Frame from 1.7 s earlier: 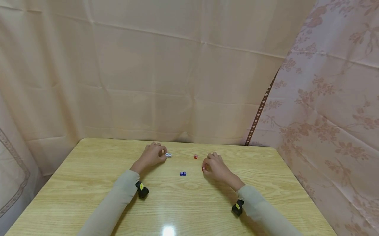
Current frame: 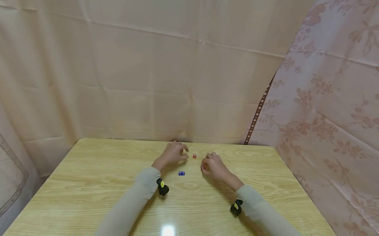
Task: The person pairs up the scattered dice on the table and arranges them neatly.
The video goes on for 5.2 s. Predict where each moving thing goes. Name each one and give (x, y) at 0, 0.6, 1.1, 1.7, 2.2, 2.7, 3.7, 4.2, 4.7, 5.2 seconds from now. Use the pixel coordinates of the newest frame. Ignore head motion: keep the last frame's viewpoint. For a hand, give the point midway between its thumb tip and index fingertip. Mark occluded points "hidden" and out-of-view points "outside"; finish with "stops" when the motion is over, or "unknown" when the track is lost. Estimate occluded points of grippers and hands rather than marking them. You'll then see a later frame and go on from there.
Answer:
red die: (194, 156) (194, 156) (196, 158) (196, 158) (194, 159) (193, 162) (196, 167) (199, 168) stops
left hand: (189, 154) (194, 159) (196, 157) (197, 158) (195, 159) (195, 163) (197, 168) (200, 170) stops

